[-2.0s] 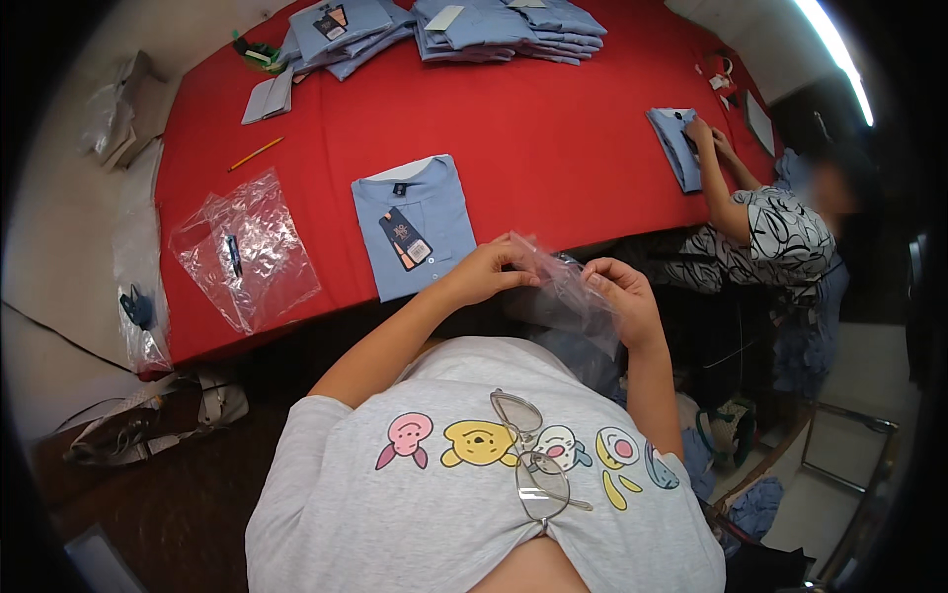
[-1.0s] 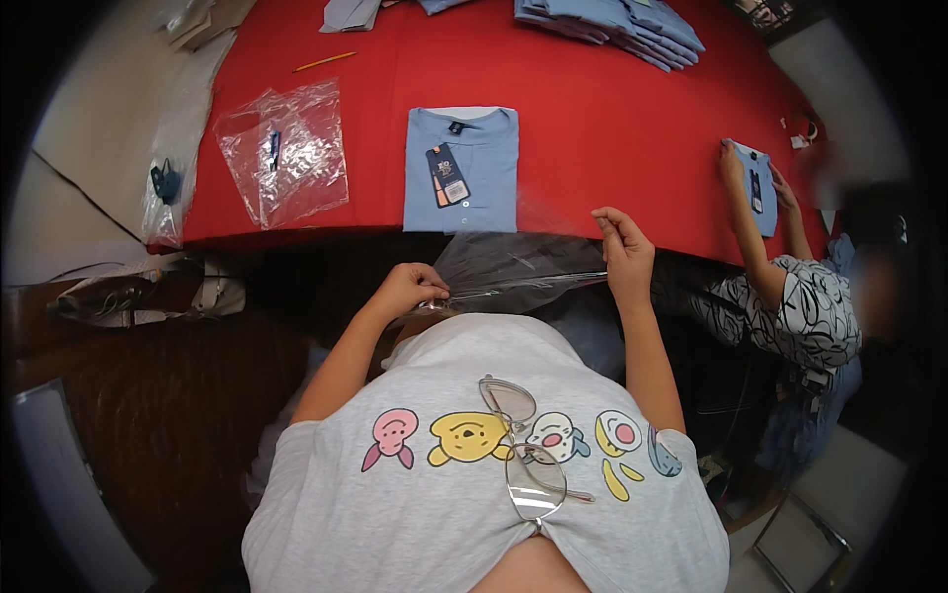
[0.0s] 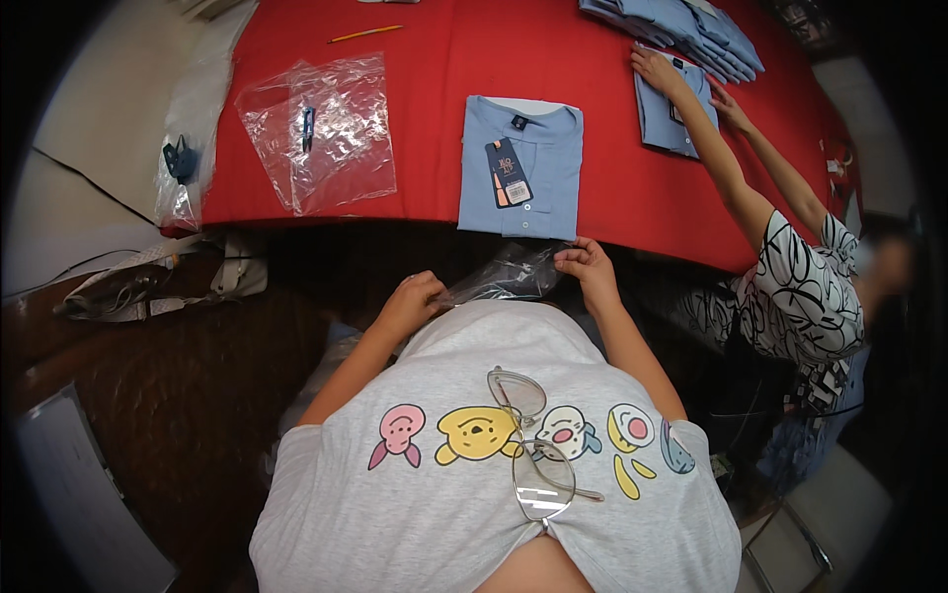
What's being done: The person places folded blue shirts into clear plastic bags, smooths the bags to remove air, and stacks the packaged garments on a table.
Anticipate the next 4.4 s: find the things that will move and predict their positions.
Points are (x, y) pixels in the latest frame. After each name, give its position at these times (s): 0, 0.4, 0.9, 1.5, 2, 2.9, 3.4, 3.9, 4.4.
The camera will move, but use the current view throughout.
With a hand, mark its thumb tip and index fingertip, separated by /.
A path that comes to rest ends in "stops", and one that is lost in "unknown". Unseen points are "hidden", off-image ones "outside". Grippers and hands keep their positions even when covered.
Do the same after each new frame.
clear plastic bag: (508, 276) (529, 271) (528, 266) (529, 257) (529, 256) (508, 223) stops
left hand: (439, 308)/(445, 290) (514, 295)/(522, 249) (521, 284)/(513, 250) (507, 255)/(506, 240) (489, 248)/(486, 247) (455, 196)/(448, 195) (456, 173)/(452, 168) (473, 178)/(473, 170) (465, 173)/(464, 166)
right hand: (558, 263)/(564, 242) (557, 259)/(554, 249) (559, 253)/(559, 248) (576, 237)/(574, 237) (582, 229)/(579, 225) (556, 198)/(559, 192) (564, 188)/(566, 182) (569, 209)/(568, 210) (574, 200)/(571, 197)

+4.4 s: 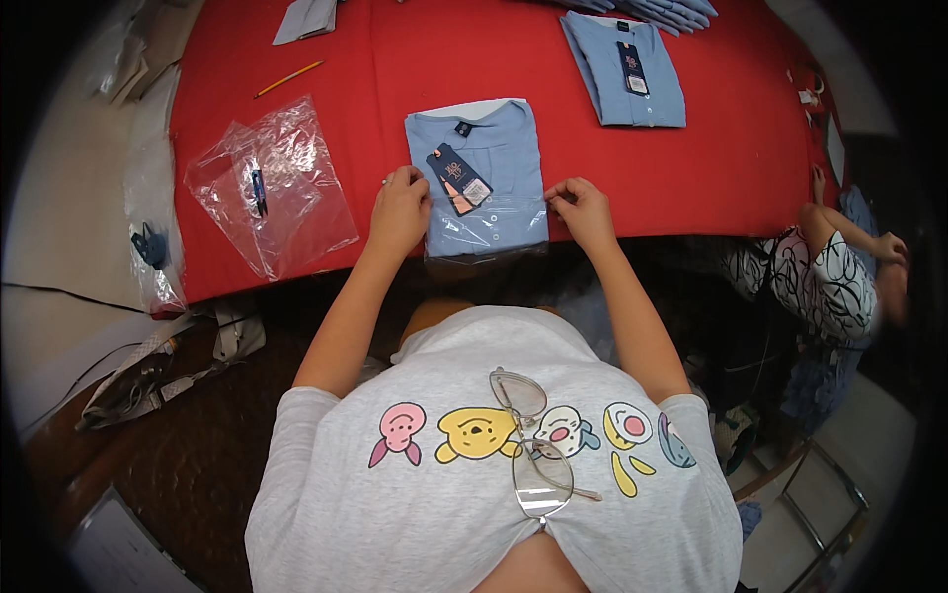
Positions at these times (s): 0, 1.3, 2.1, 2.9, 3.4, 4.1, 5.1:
folded blue shirt with tag: (480, 179) (472, 195) stops
left hand: (427, 199)/(424, 191) (430, 181)/(425, 177) (430, 172)/(425, 174) (439, 189)/(434, 190) (446, 200)/(435, 202) (437, 202)/(433, 208) (422, 182)/(417, 179)
right hand: (556, 200)/(551, 197) (480, 142)/(476, 121) (538, 187)/(545, 186) (539, 220)/(544, 204) (507, 224)/(509, 213) (517, 236)/(513, 217) (521, 195)/(525, 187)

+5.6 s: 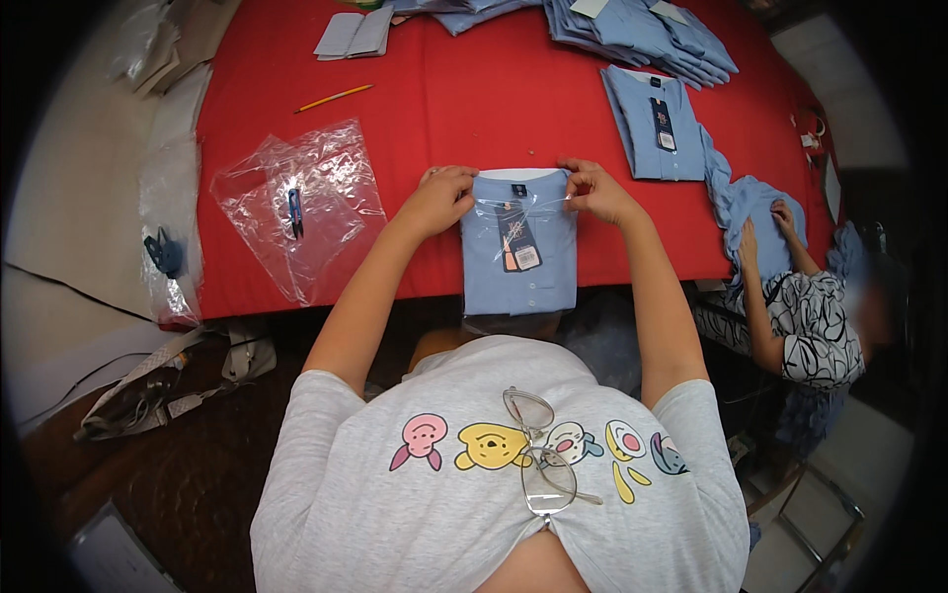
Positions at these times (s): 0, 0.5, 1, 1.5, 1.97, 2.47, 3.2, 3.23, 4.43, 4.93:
folded blue shirt with tag: (518, 242) (517, 243) (525, 181) (515, 213) (514, 201) (512, 194) (493, 134) (494, 143) (491, 188) (491, 193)
clear plastic bag: (518, 259) (517, 247) (525, 205) (516, 197) (516, 185) (512, 177) (497, 162) (497, 173) (487, 210) (488, 213)
left hand: (469, 198)/(466, 198) (462, 168)/(451, 171) (486, 188)/(476, 166) (462, 277)/(483, 251) (530, 272)/(538, 236) (534, 261)/(530, 233) (495, 213)/(493, 205) (493, 222)/(490, 215) (490, 188)/(493, 149) (414, 290)/(452, 264)
right hand: (567, 207)/(573, 201) (564, 164)/(575, 159) (574, 194)/(570, 174) (600, 263)/(600, 253) (551, 274)/(540, 292) (545, 257)/(537, 264) (532, 308)/(529, 315) (537, 298)/(532, 305) (498, 182)/(499, 145) (559, 294)/(539, 268)

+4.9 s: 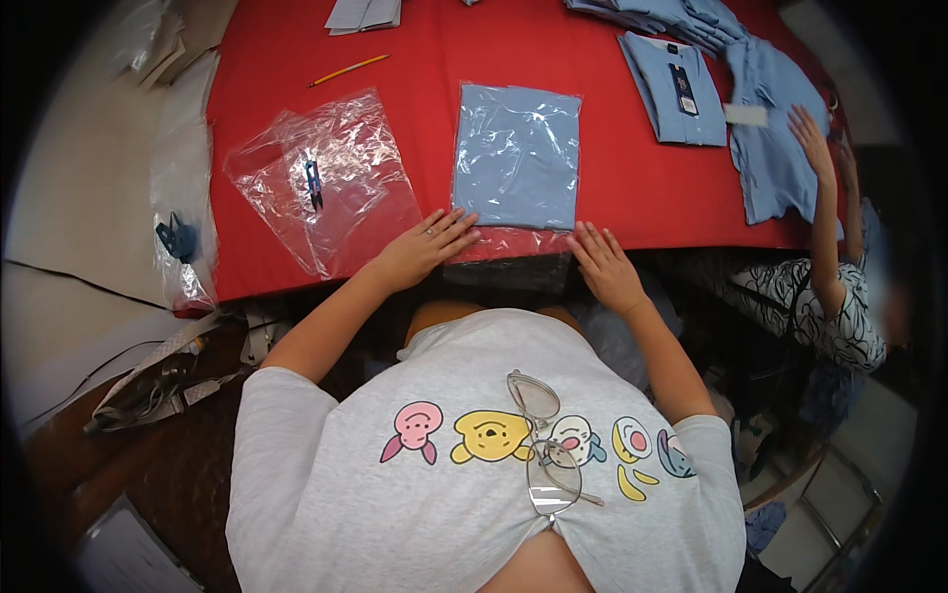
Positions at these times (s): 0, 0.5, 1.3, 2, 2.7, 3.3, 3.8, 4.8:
folded blue shirt with tag: (517, 157) (517, 157) (517, 156) (517, 150) (517, 49) outside outside outside
clear plastic bag: (515, 178) (517, 166) (519, 156) (518, 150) (523, 46) outside outside outside
clear plastic bag: (338, 182) (338, 182) (338, 182) (338, 182) (338, 182) (338, 182) (338, 182) (317, 169)
left hand: (439, 261)/(479, 232) (478, 215)/(481, 223) (508, 187)/(523, 144) (521, 213)/(523, 159) (467, 78)/(455, 63) outside outside (350, 214)/(346, 215)
right hand: (588, 263)/(568, 236) (579, 215)/(568, 218) (531, 187)/(541, 149) (559, 187)/(584, 163) (588, 136)/(566, 149) (597, 171)/(591, 172) (599, 173)/(596, 174) (547, 158)/(535, 163)

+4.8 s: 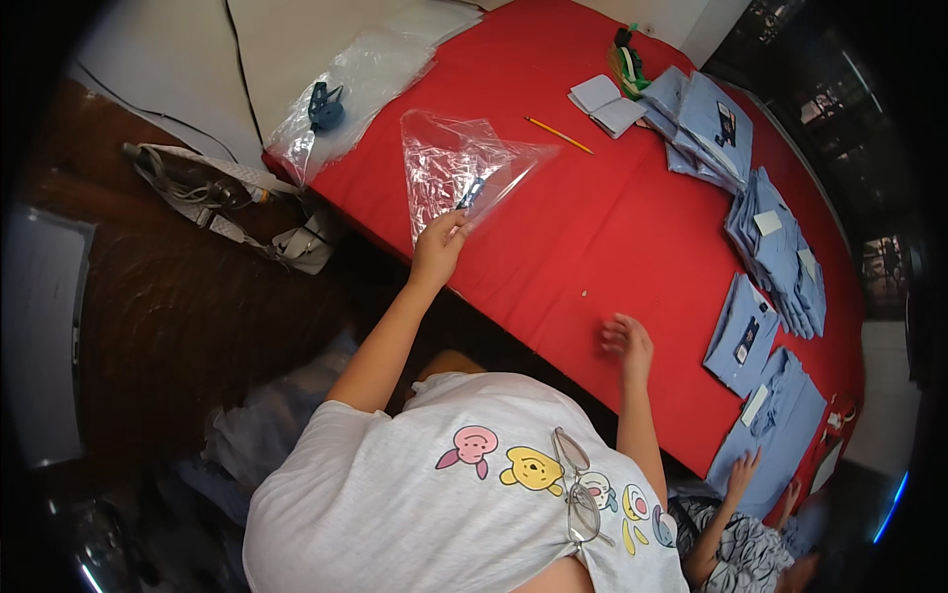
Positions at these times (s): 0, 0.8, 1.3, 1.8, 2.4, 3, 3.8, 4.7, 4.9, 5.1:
folded blue shirt with tag: (742, 337) (742, 337) (742, 337) (742, 337) (730, 333) (602, 324) (597, 334) (597, 342) (595, 333) (592, 329)
clear plastic bag: (477, 178) (487, 219) (626, 392) (672, 432) (682, 405) (590, 432) (583, 464) (575, 447) (607, 416) (608, 420)
left hand: (474, 233)/(469, 230) (471, 242)/(474, 212) (470, 200)/(470, 177) (686, 331)/(681, 307) (715, 323)/(707, 302) (571, 312)/(566, 290) (584, 328)/(565, 318) (615, 280)/(611, 289) (588, 343)/(595, 337) (569, 377)/(576, 371)
right hand: (627, 317)/(615, 313) (519, 239)/(524, 242) (642, 431)/(645, 427) (714, 403)/(712, 404) (737, 355)/(743, 360) (611, 356)/(615, 370) (605, 417)/(602, 423) (614, 379)/(620, 370) (605, 344)/(611, 335) (603, 340)/(608, 331)

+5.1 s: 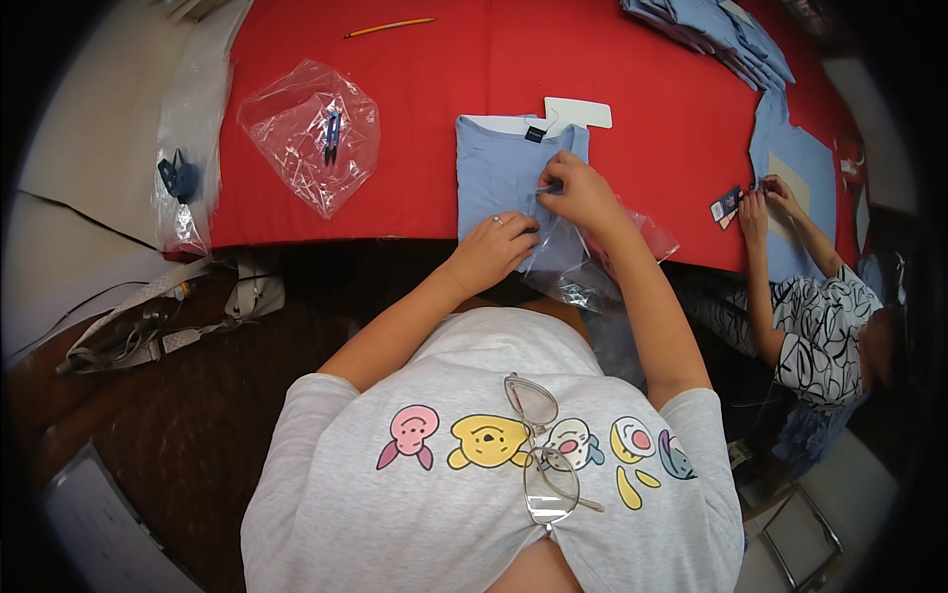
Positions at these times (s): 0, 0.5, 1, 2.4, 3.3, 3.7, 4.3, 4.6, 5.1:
clear plastic bag: (600, 270) (587, 259) (590, 247) (608, 270) (584, 252) (614, 310) (632, 308) (622, 308) (602, 301)
left hand: (530, 251)/(534, 241) (527, 250)/(529, 242) (526, 246)/(525, 231) (516, 242)/(525, 196) (540, 195)/(554, 158) (572, 135)/(571, 113) (573, 111)/(576, 100) (532, 141)/(542, 130) (554, 279)/(561, 213)
right hand: (544, 194)/(544, 183) (540, 183)/(545, 176) (537, 185)/(542, 180) (542, 236)/(538, 210) (563, 182)/(573, 185) (606, 255)/(611, 264) (624, 270)/(627, 276) (626, 298)/(622, 291) (605, 280)/(598, 275)

